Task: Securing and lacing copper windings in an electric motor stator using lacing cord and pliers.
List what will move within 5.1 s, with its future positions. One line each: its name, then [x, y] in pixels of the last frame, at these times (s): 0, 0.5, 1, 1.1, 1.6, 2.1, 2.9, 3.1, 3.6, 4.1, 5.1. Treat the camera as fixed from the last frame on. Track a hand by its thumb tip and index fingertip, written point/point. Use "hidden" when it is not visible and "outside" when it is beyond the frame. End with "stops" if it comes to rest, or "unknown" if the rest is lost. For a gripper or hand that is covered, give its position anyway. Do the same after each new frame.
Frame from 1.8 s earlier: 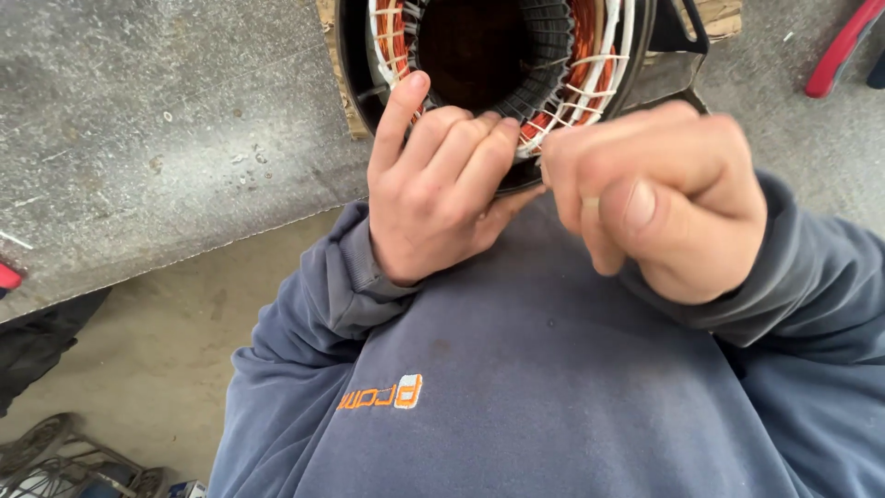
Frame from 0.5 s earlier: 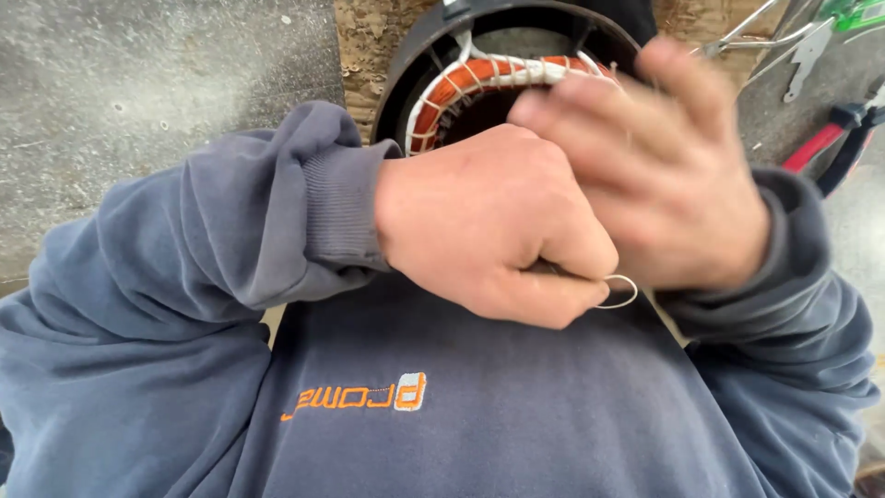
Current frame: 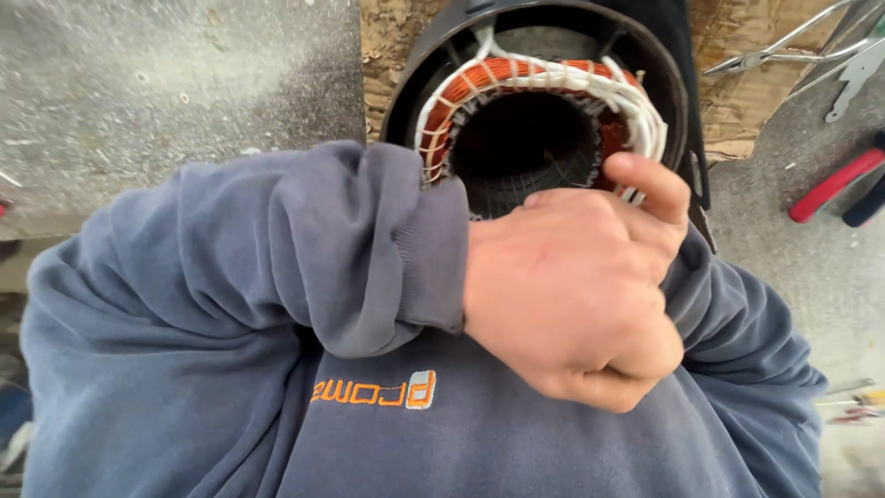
white lacing cord: hidden hidden hidden [627, 347] [583, 314] [575, 278] [576, 271] [546, 272] [556, 274] [568, 233] [565, 203]
left hand: [631, 373]/[584, 342] [621, 366]/[562, 337] [627, 361]/[585, 348] [612, 378]/[567, 348] [524, 208]/[541, 179] [508, 188]/[529, 171] [513, 185]/[528, 158] [513, 186]/[536, 161] [512, 179]/[540, 160] [515, 185]/[543, 169] [513, 204]/[537, 188]
right hand: [548, 264]/[526, 219] [535, 245]/[528, 203] [546, 268]/[540, 228] [545, 265]/[536, 228] [576, 284]/[561, 269] [619, 293]/[595, 261] [569, 198]/[584, 185] [575, 190]/[606, 194] [561, 201]/[576, 156] [605, 262]/[608, 244] [586, 227]/[637, 206]

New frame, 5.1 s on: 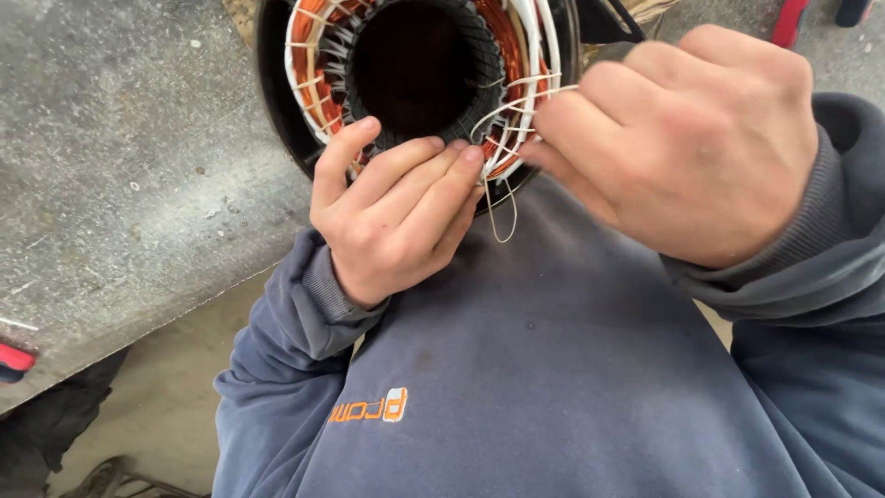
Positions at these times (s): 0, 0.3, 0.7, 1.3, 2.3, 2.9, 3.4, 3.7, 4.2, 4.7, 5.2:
white lacing cord: [503, 145] [494, 158] [495, 180] [557, 166] [436, 167] [450, 235] [452, 204] hidden hidden hidden hidden
left hand: [462, 171]/[470, 143] [460, 174]/[471, 150] [462, 176]/[473, 150] [459, 176]/[470, 151] [457, 177]/[452, 162] [456, 162]/[447, 142] [472, 174]/[451, 144] [478, 137]/[459, 108] [490, 132]/[483, 107] [504, 186]/[511, 148] [502, 210]/[489, 184]
right hand: [539, 160]/[580, 112] [525, 146]/[530, 85] [527, 126]/[509, 98] [586, 255]/[626, 193] [455, 169]/[455, 194] [470, 281]/[515, 267] [505, 249]/[550, 246] [446, 310]/[489, 282] [489, 283]/[527, 269] [503, 299]/[519, 278] [507, 284]/[533, 253]

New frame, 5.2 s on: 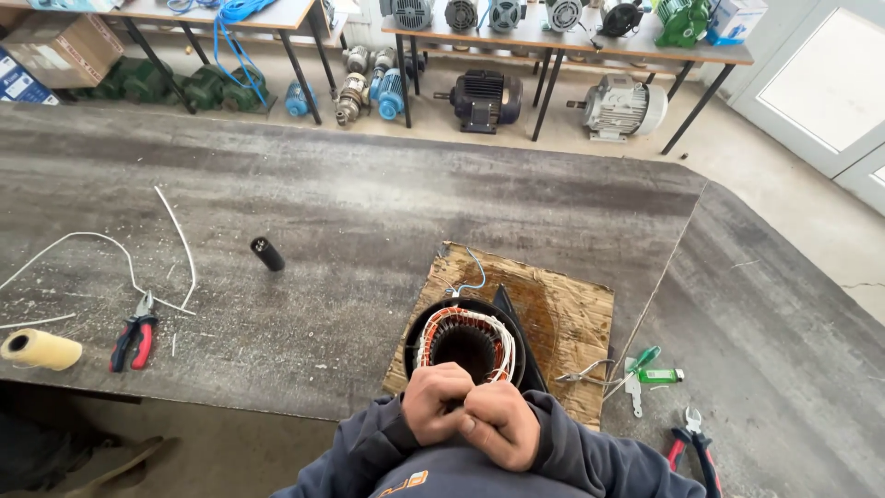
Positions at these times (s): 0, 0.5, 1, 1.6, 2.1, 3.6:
left hand: [471, 415]/[468, 402] [471, 407]/[468, 398] [475, 394]/[476, 386] [470, 412]/[467, 400] [459, 408]/[456, 395] [459, 379]/[459, 362]
right hand: [465, 424]/[480, 430] [470, 426]/[485, 432] [462, 434]/[492, 435] [467, 449]/[493, 446] [472, 441]/[496, 441] outside

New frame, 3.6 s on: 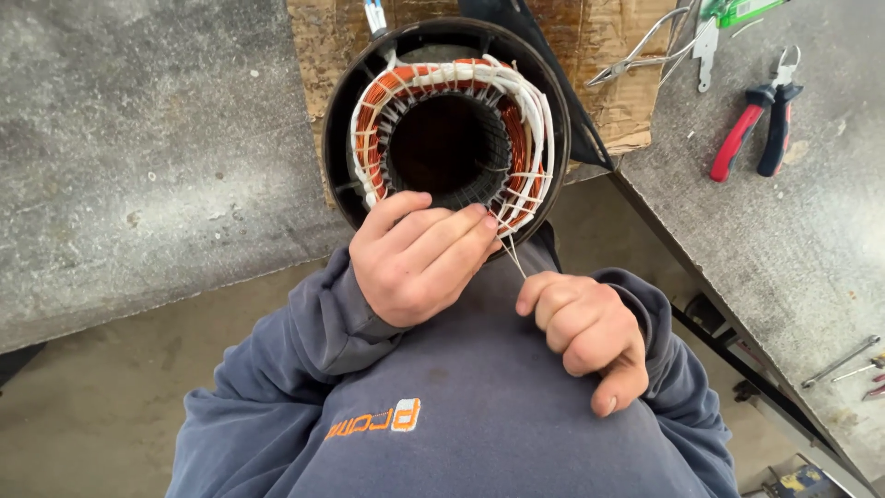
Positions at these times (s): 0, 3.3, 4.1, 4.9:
white lacing cord: [514, 257] hidden [475, 283] [468, 282]
left hand: [489, 237]/[491, 219] [565, 217]/[565, 208] [461, 230]/[451, 224] [485, 218]/[460, 207]
right hand: [607, 413]/[581, 368] [526, 166]/[478, 161] [507, 290]/[515, 301] [490, 322]/[512, 323]

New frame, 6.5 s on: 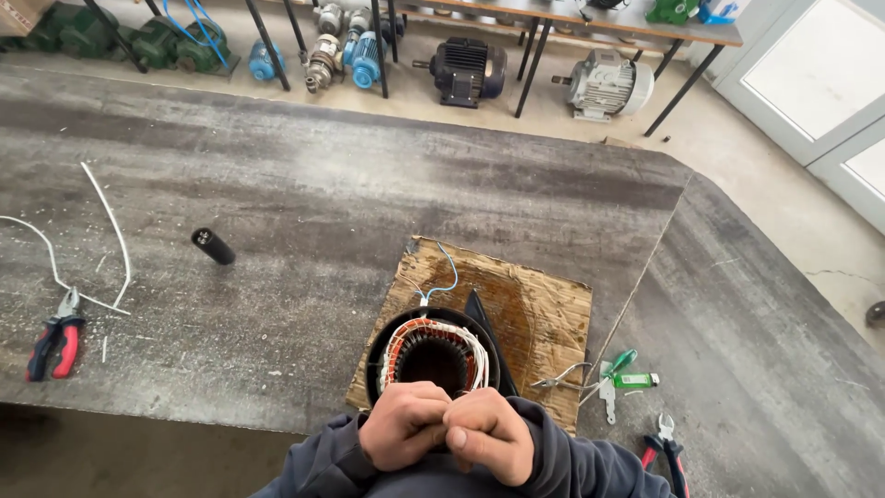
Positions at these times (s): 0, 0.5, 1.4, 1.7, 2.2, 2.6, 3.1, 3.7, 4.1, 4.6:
white lacing cord: hidden hidden hidden hidden [437, 425] [442, 444] [434, 455] [435, 480] [427, 449] [415, 435]
left hand: [453, 436]/[455, 428] [445, 436]/[452, 429] [449, 424]/[467, 408] [451, 422]/[462, 407] [428, 415]/[431, 405] [410, 419]/[409, 408] [398, 414]/[393, 397] [394, 417]/[389, 402] [394, 413]/[389, 399] [387, 410]/[387, 399]
right hand: [454, 438]/[473, 464] [462, 468]/[492, 465] [469, 459]/[497, 464] [464, 461]/[489, 472] [475, 461]/[468, 474] outside outside outside [471, 434]/[476, 416] [407, 409]/[409, 391]

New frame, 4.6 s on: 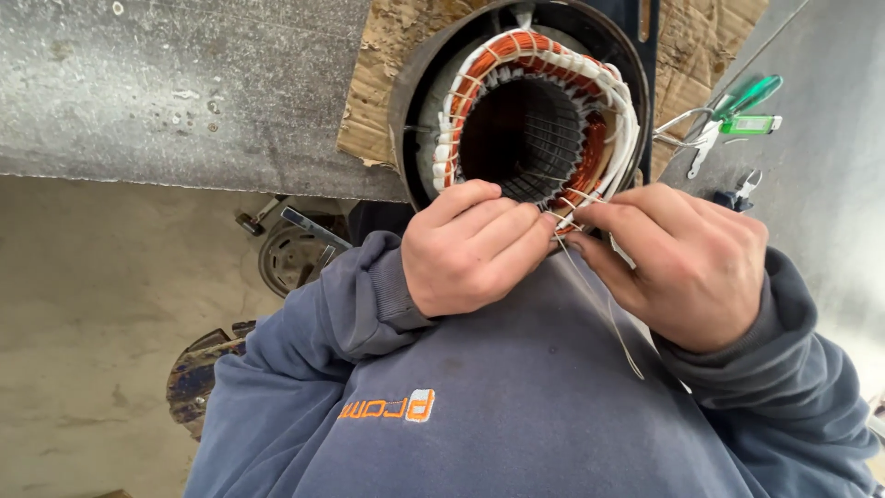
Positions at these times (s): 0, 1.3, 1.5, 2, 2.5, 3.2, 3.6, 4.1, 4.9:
white lacing cord: [603, 299] [585, 277] [573, 268] [614, 293] [603, 303] [667, 287] [642, 267] [643, 288] [592, 292]
left hand: [543, 231]/[548, 215] [545, 236]/[556, 222] [542, 236]/[556, 220] [534, 233]/[546, 220] [547, 239]/[553, 226] [551, 224]/[553, 216] [561, 216]/[543, 212] [562, 193]/[542, 181] [566, 160]/[564, 118]
right hand: [576, 234]/[591, 210] [589, 247]/[576, 224] [610, 299]/[599, 278] [778, 425]/[733, 379] [655, 355]/[646, 352] [689, 338]/[646, 303] [630, 171]/[594, 227] [665, 343]/[636, 308] [642, 305]/[607, 282]

